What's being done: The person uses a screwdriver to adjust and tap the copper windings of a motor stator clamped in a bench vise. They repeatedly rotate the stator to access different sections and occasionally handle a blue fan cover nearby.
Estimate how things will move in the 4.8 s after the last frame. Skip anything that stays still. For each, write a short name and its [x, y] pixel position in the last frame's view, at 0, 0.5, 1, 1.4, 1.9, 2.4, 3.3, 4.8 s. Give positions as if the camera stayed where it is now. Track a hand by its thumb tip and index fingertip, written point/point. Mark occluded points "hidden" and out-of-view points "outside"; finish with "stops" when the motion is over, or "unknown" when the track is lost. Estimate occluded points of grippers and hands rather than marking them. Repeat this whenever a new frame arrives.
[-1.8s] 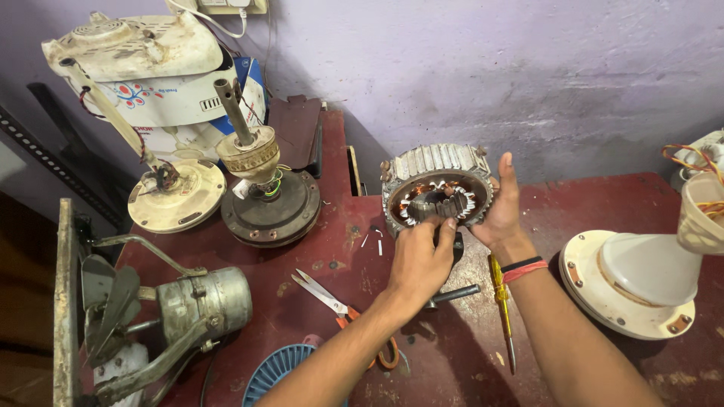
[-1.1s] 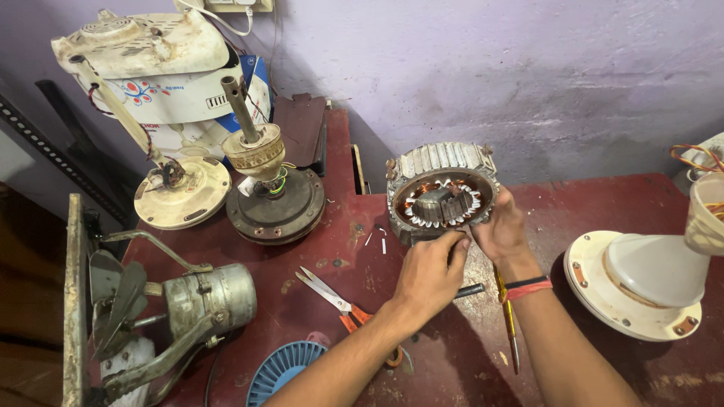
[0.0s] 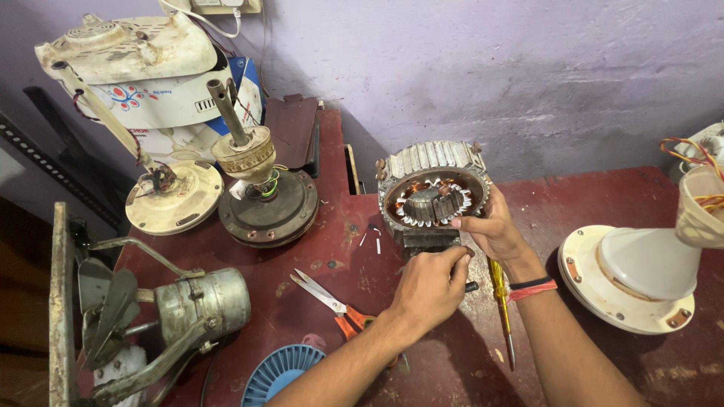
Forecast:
blue spool of copper wire: [282, 378] [282, 378] [282, 378] [282, 378] [282, 378] [282, 378] [382, 362] [80, 374]
left hand: [466, 258]/[468, 261] [466, 262]/[466, 267] [462, 260]/[462, 265] [462, 261]/[463, 265] [474, 261]/[469, 263] [372, 281]/[344, 249] outside/[390, 287] [146, 403]/[28, 318]
right hand: [455, 222]/[455, 175] [457, 224]/[457, 177] [455, 226]/[456, 177] [446, 228]/[447, 186] [452, 231]/[454, 184] [513, 278]/[515, 264] [457, 372]/[417, 334] [550, 286]/[552, 279]

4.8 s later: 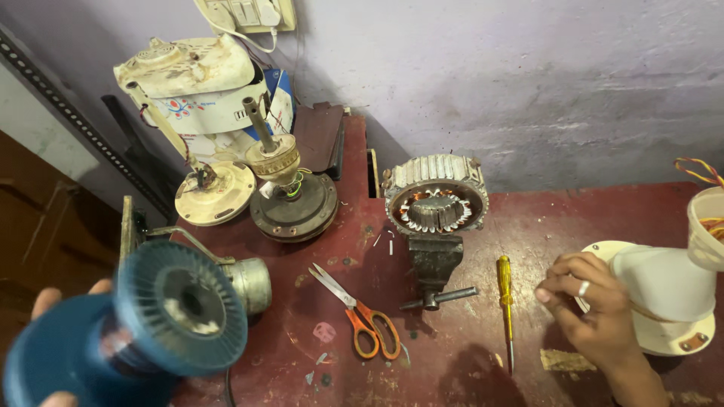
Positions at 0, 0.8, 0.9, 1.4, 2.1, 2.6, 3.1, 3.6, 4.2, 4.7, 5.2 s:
blue spool of copper wire: [130, 333] [329, 349] [332, 338] [266, 366] [292, 378] [273, 365] stops
left hand: [170, 357]/[94, 285] [258, 390]/[323, 255] [313, 378]/[300, 266] [240, 390]/[252, 310] [330, 404]/[285, 332] [448, 261]/[458, 237] [451, 258]/[467, 228] [435, 251]/[442, 235] [423, 248]/[433, 218] [423, 246]/[430, 220] [430, 250]/[437, 217]
right hand: [541, 297]/[543, 290] [427, 303]/[422, 308] [494, 310]/[486, 312] [599, 337]/[597, 355] [557, 380]/[541, 347] [470, 243]/[474, 236] [486, 285]/[492, 278] [460, 238]/[463, 228] [441, 224]/[450, 207] [456, 235]/[461, 239] [442, 225]/[447, 222]

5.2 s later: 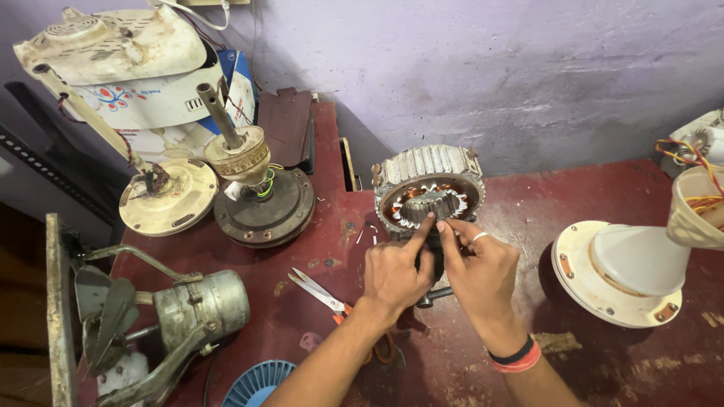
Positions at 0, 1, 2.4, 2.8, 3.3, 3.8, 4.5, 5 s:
left hand: [427, 249]/[432, 214] [433, 245]/[444, 228] [431, 237]/[432, 229] [430, 239]/[428, 228] [435, 237]/[434, 223] [432, 232]/[432, 221] [425, 239]/[429, 214] [427, 235]/[429, 213]
right hand: [443, 224]/[447, 220] [457, 238]/[459, 232] [459, 227]/[462, 223] [460, 222]/[467, 219] [462, 229]/[469, 225] [516, 178]/[486, 159] [437, 229]/[438, 190] [435, 227]/[435, 188]

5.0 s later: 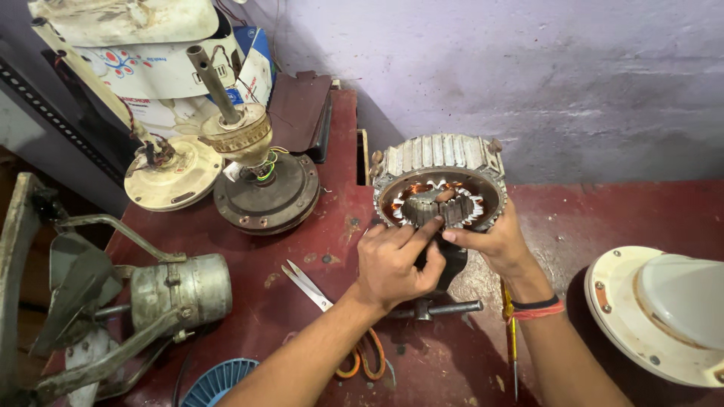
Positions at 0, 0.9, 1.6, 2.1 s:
right hand: [446, 236]/[452, 190] [455, 243]/[471, 182] [471, 246]/[477, 236] [449, 220]/[457, 235]

